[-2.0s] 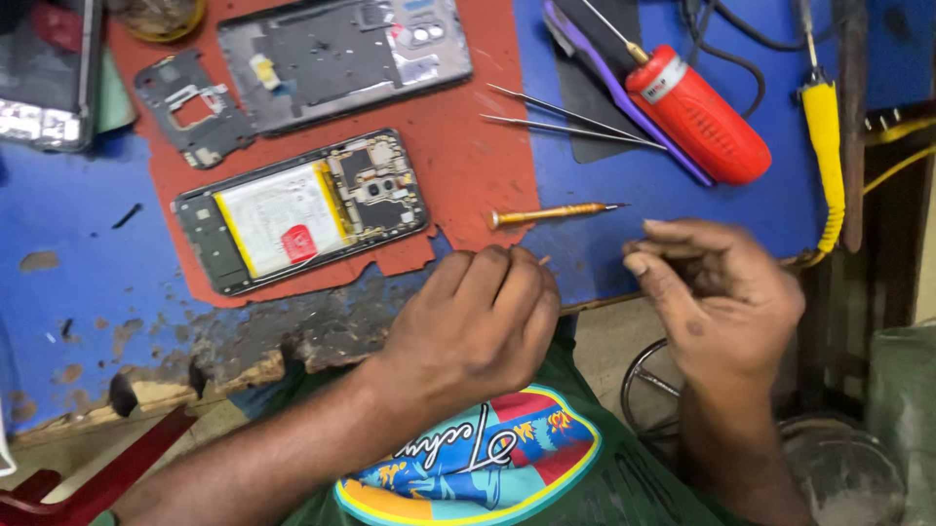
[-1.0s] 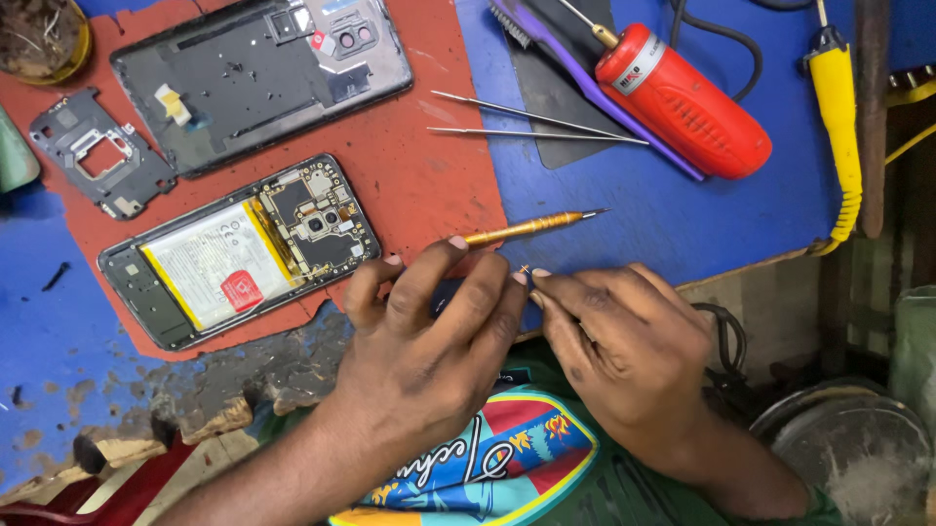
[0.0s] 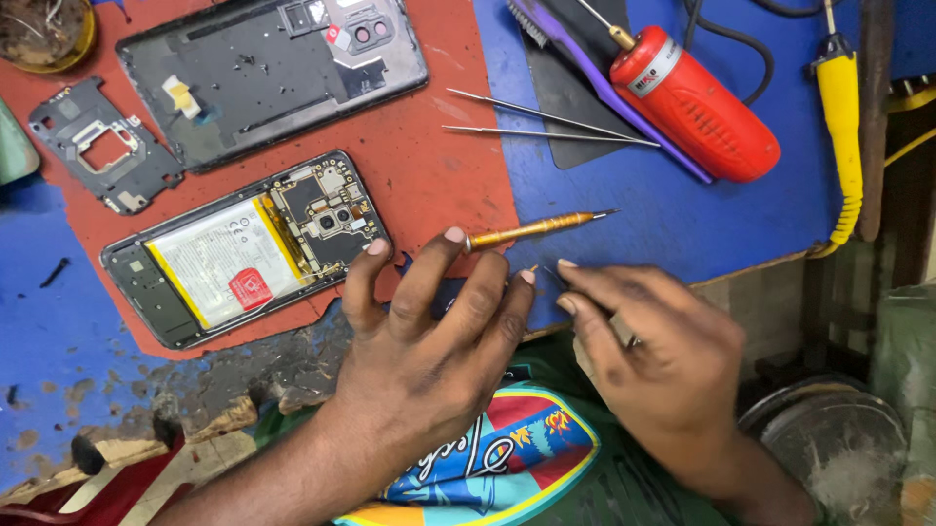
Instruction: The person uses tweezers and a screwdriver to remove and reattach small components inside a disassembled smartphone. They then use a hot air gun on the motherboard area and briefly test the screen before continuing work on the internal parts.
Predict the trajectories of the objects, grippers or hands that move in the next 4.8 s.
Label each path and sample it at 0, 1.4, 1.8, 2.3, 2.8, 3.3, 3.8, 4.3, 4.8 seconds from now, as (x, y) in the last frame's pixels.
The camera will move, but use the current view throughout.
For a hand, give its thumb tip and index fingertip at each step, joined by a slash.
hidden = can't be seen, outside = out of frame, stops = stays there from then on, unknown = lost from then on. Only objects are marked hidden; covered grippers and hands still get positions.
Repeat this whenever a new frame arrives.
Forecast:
left hand: (499, 336)/(517, 282) (514, 326)/(528, 271) (519, 319)/(526, 266) (505, 336)/(530, 277) (509, 334)/(526, 288) (509, 339)/(525, 289) (510, 337)/(526, 283) (513, 323)/(522, 269) (516, 325)/(527, 276)
right hand: (574, 298)/(575, 267) (552, 300)/(558, 271) (550, 308)/(559, 274) (584, 293)/(592, 269) (570, 299)/(576, 276) (558, 295)/(562, 274) (555, 293)/(560, 275) (544, 304)/(556, 271) (583, 306)/(588, 278)

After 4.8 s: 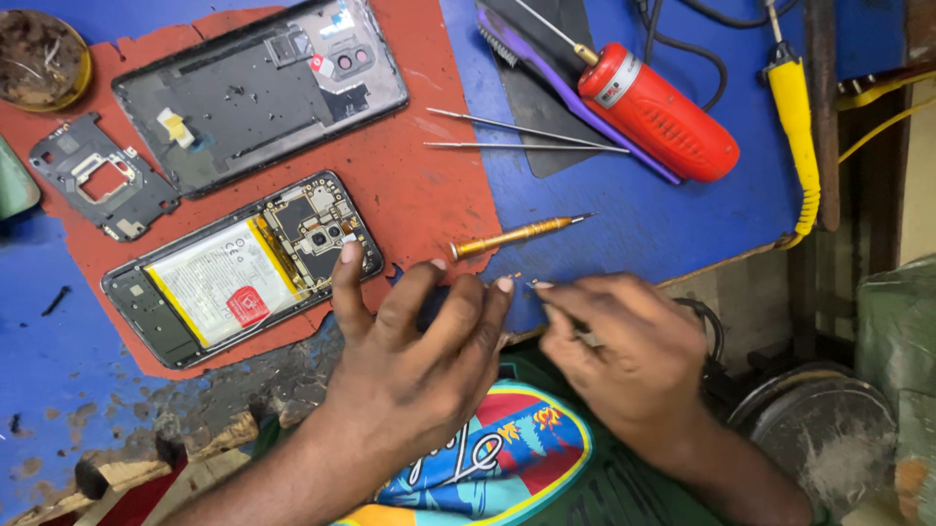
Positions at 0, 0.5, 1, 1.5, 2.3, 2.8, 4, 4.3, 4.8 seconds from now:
metal tweezers: (529, 137) (529, 137) (500, 114) (750, 207) (682, 288) (669, 278) (535, 275) (517, 279) (515, 278)
tiny gold flex strip: (515, 276) (503, 283) (491, 290) (491, 290) (491, 290) (491, 290) hidden hidden hidden
left hand: (490, 333)/(497, 286) (467, 343)/(482, 299) (400, 420)/(403, 394) (256, 369)/(175, 304) (411, 395)/(423, 356) (470, 381)/(476, 342) (360, 391)/(337, 386) (343, 393)/(318, 390) (342, 397)/(307, 380)
right hand: (551, 312)/(553, 285) (595, 254)/(600, 235) (506, 160)/(490, 135) (715, 226)/(718, 187) (595, 293)/(630, 282) (588, 296)/(619, 273) (459, 331)/(486, 296) (434, 343)/(462, 308) (426, 340)/(455, 306)

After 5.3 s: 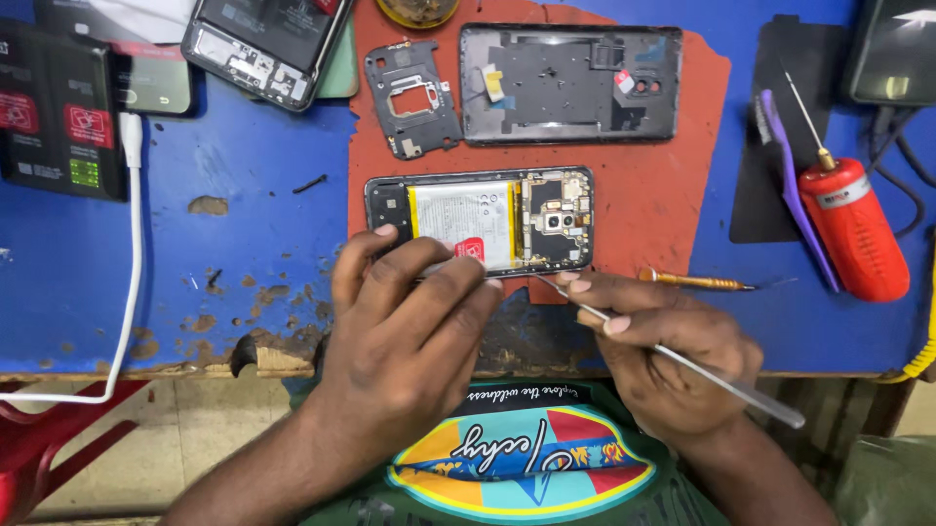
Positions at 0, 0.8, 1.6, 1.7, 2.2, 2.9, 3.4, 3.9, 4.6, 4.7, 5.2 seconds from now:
metal tweezers: (667, 352) (622, 393) (641, 372) (640, 372) (619, 400) (661, 367) (655, 367) stops
left hand: (474, 317)/(490, 283) (483, 316)/(496, 288) (489, 325)/(506, 287) (490, 324)/(505, 288) (489, 325)/(506, 290) (496, 322)/(505, 288) (491, 329)/(509, 291) (489, 340)/(510, 292) stops
right hand: (595, 315)/(617, 317) (560, 341)/(577, 341) (570, 330)/(590, 325) (570, 332)/(592, 325) (562, 347)/(583, 353) (587, 330)/(605, 322) (586, 327)/(604, 323) (580, 325)/(602, 319) (579, 325)/(601, 321) (582, 326)/(601, 323) (579, 329)/(592, 326)

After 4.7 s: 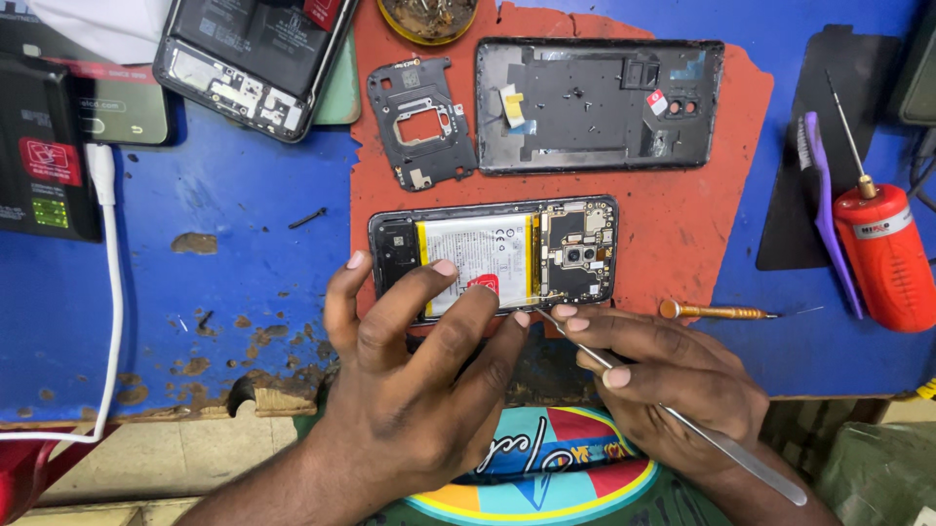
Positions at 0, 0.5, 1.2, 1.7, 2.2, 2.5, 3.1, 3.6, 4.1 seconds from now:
metal tweezers: (668, 409) (667, 405) (697, 380) (688, 410) (673, 426) (672, 424) (680, 419) (672, 422) (666, 425)
opened smartphone with exposed battery and motherboard: (493, 257) (491, 258) (496, 260) (499, 273) (499, 275) (498, 274) (500, 275) (500, 275) hidden
left hand: (495, 366)/(512, 325) (492, 369)/(511, 326) (466, 362)/(495, 324) (455, 350)/(456, 256) (454, 339)/(456, 250) stops
right hand: (592, 357)/(617, 362) (588, 359)/(606, 363) (608, 344)/(646, 339) (601, 356)/(638, 356) (582, 361)/(610, 375) (578, 362)/(610, 369) (589, 363)/(619, 362) (584, 362)/(607, 367) (578, 370)/(608, 369)

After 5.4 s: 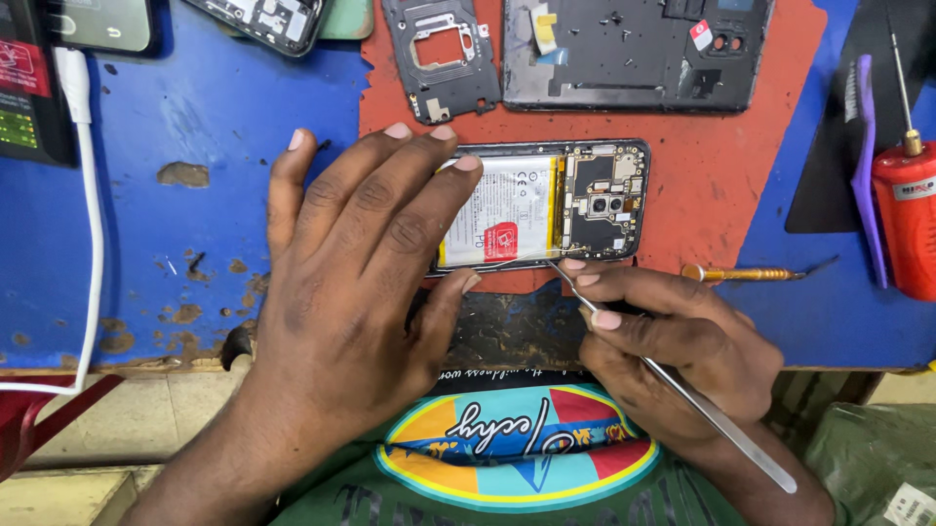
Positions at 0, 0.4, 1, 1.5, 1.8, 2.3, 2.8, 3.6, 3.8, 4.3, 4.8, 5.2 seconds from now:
metal tweezers: (668, 380) (671, 379) (667, 379) (660, 382) (658, 379) (705, 350) (709, 348) (720, 343) (721, 343) (657, 392) (650, 382) (660, 370)
left hand: (461, 277)/(468, 169) (461, 277)/(467, 169) (465, 274)/(469, 170) (493, 305)/(513, 275) (508, 316)/(523, 273) (508, 315)/(523, 271) (507, 317)/(523, 276) (536, 296)/(532, 281) (535, 296)/(531, 281) (503, 281)/(507, 256) (499, 278)/(505, 259) (511, 291)/(528, 261)
right hand: (579, 313)/(610, 311) (582, 315)/(618, 312) (579, 316)/(607, 312) (577, 316)/(602, 315) (575, 322)/(596, 312) (608, 292)/(655, 293) (609, 295)/(656, 291) (615, 316)/(659, 305) (617, 317)/(659, 305) (578, 324)/(599, 321) (572, 320)/(588, 310) (575, 315)/(597, 301)

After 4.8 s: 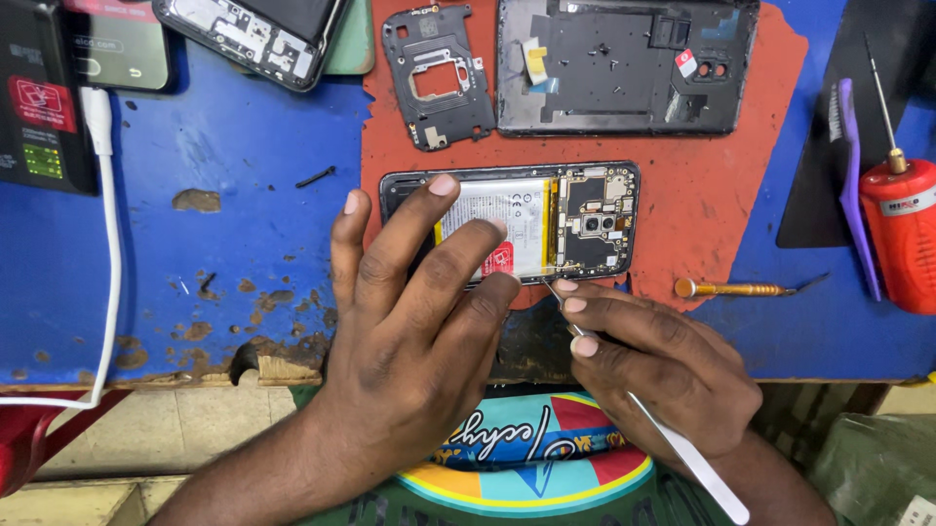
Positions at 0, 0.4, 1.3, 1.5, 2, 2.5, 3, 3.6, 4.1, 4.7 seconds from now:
metal tweezers: (641, 406) (650, 394) (675, 373) (669, 376) (665, 378) (711, 376) (725, 372) (713, 400) (725, 395) (726, 397)
opened smartphone with exposed battery and motherboard: (509, 224) (511, 221) (503, 219) (505, 219) (506, 222) (507, 223) (520, 234) (544, 244) stops
left hand: (495, 306)/(499, 288) (506, 318)/(521, 290) (507, 321)/(516, 291) (510, 324)/(515, 291) (515, 323)/(517, 293) (511, 322)/(525, 292) (516, 309)/(521, 201) (537, 317)/(528, 198) stops
right hand: (566, 344)/(580, 336) (569, 339)/(588, 328) (581, 320)/(616, 323) (578, 324)/(610, 324) (576, 325)/(606, 322) (601, 324)/(644, 314) (628, 322)/(675, 315) (610, 333)/(658, 334) stops

